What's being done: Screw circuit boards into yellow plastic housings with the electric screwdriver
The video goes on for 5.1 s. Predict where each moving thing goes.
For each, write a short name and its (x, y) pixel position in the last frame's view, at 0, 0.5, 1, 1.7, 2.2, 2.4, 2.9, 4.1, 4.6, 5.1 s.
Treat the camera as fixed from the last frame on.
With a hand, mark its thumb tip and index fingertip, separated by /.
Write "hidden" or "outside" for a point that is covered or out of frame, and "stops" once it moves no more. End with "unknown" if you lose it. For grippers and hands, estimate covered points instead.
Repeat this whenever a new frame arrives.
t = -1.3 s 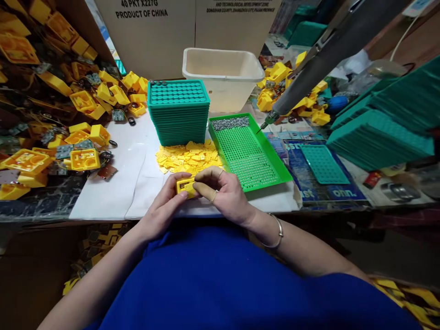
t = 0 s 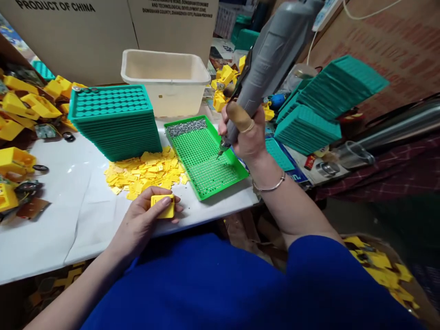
grey electric screwdriver: (267, 64) (263, 84) (262, 83) (259, 87) (263, 87) (265, 88) (258, 87) (243, 100) hidden hidden
left hand: (174, 198)/(172, 197) (173, 197)/(173, 196) (173, 197)/(172, 196) (168, 196)/(171, 192) (169, 196)/(172, 192) (169, 196)/(173, 192) (167, 197)/(170, 191) (167, 200)/(173, 193) (173, 204)/(172, 199) outside
right hand: (228, 104)/(226, 112) (224, 110)/(211, 112) (221, 113)/(219, 113) (222, 113)/(214, 123) (222, 115)/(218, 118) (221, 114)/(219, 125) (221, 113)/(220, 120) (160, 161)/(159, 160) unknown

